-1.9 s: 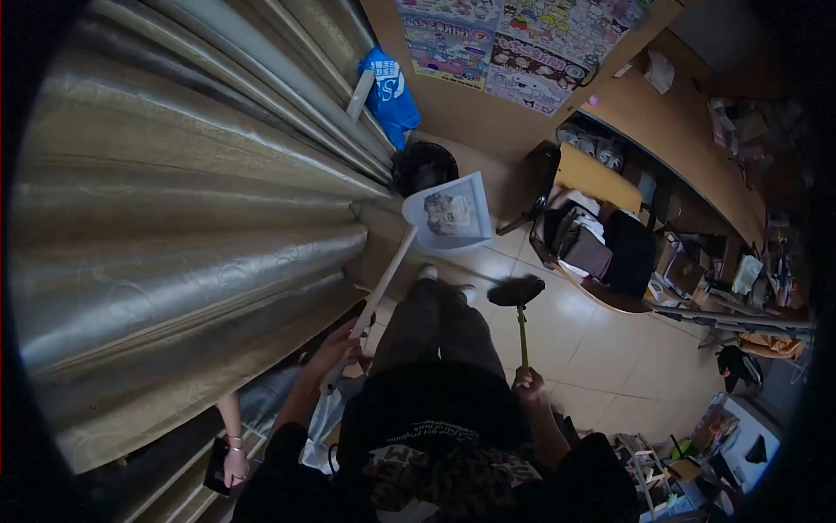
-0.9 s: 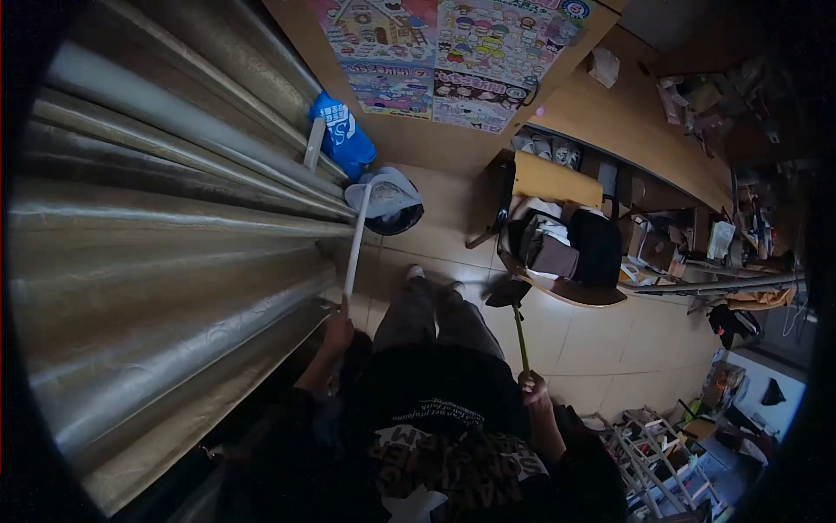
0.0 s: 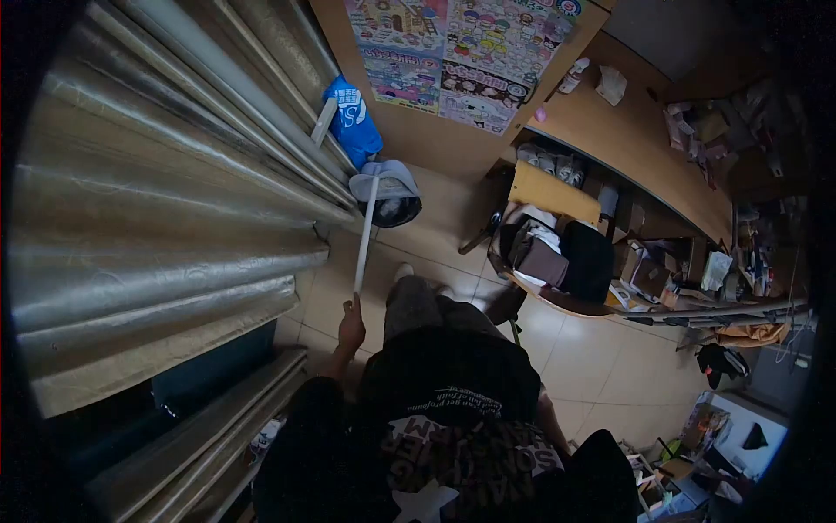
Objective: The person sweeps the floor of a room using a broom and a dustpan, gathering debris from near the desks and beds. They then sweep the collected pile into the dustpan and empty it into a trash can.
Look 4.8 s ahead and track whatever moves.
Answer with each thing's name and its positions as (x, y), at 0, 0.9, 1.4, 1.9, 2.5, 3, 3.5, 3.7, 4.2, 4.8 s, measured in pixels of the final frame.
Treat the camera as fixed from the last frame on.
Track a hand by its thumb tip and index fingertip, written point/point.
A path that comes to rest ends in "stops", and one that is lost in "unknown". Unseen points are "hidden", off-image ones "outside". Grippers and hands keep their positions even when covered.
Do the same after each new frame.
white long-handled dustpan: (384, 183) (397, 177) (448, 215) (394, 250) (369, 252) (368, 260) (368, 256) (377, 258) (427, 292) (453, 322)
broom with green handle: (515, 324) (511, 328) (511, 326) (461, 311) (439, 247) (441, 255) (419, 294) (411, 288) (489, 337) (548, 314)
left hand: (355, 321)/(353, 295) (347, 310)/(346, 285) (330, 303)/(343, 300) (268, 291)/(280, 299) (253, 302)/(264, 301) (261, 317)/(271, 317) (253, 305)/(264, 301) (257, 317)/(267, 309) (332, 352)/(342, 355) (364, 367)/(370, 369)
right hand: (526, 378)/(521, 383) (517, 378)/(513, 383) (497, 383)/(494, 389) (433, 369)/(432, 371) (429, 313)/(422, 325) (435, 321)/(438, 322) (431, 380)/(435, 375) (432, 341)/(433, 342) (524, 395)/(525, 394) (544, 351)/(543, 350)

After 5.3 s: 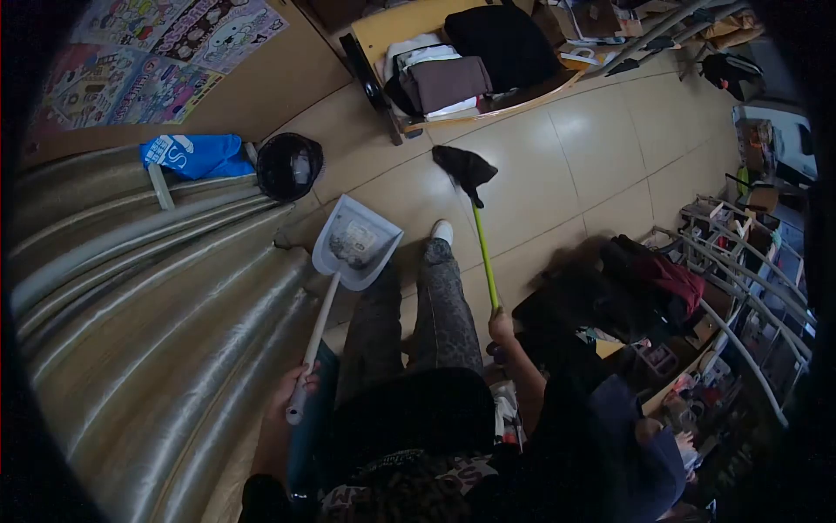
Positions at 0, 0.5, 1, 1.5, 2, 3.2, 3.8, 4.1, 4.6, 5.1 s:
white long-handled dustpan: (355, 243) (358, 227) (375, 220) (372, 218) (365, 218) (318, 243) (301, 258) (295, 267) (239, 279) (213, 190)
broom with green handle: (477, 212) (535, 166) (475, 234) (493, 211) (397, 234) (382, 223) (324, 270) (336, 265) (462, 258) (470, 239)
left hand: (304, 367)/(311, 359) (312, 334)/(314, 331) (352, 280)/(355, 285) (360, 257)/(358, 259) (356, 251)/(356, 254) (303, 288)/(307, 290) (293, 300)/(299, 301) (295, 327)/(300, 328) (278, 427)/(280, 416) (295, 341)/(266, 325)
right hand: (493, 310)/(497, 310) (551, 246)/(547, 254) (475, 328)/(480, 331) (512, 306)/(509, 320) (459, 330)/(456, 342) (447, 326)/(451, 338) (412, 350)/(416, 359) (424, 362)/(436, 374) (503, 323)/(506, 330) (535, 309)/(538, 308)

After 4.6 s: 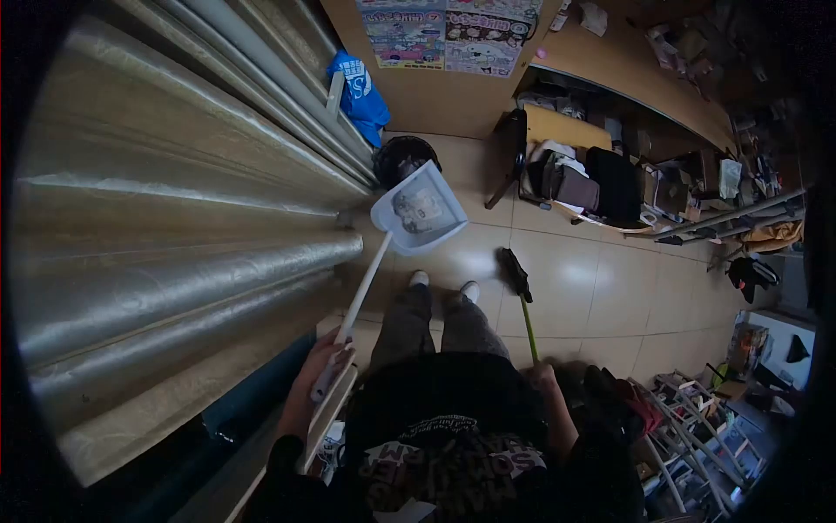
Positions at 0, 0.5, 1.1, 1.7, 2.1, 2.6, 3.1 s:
white long-handled dustpan: (418, 209) (424, 139) (426, 163) (498, 181) (504, 155) (502, 151) (488, 148)
broom with green handle: (525, 305) (528, 298) (541, 294) (541, 287) (526, 262) (522, 211) (523, 149)
left hand: (342, 345)/(349, 337) (390, 287)/(382, 259) (406, 291)/(399, 263) (461, 233)/(463, 229) (477, 172)/(477, 176) (476, 150)/(474, 151) (469, 117)/(467, 119)
right hand: (529, 364)/(528, 371) (546, 370)/(547, 371) (562, 350)/(559, 358) (560, 341)/(564, 346) (542, 318)/(544, 325) (507, 250)/(508, 257) (504, 152)/(506, 158)

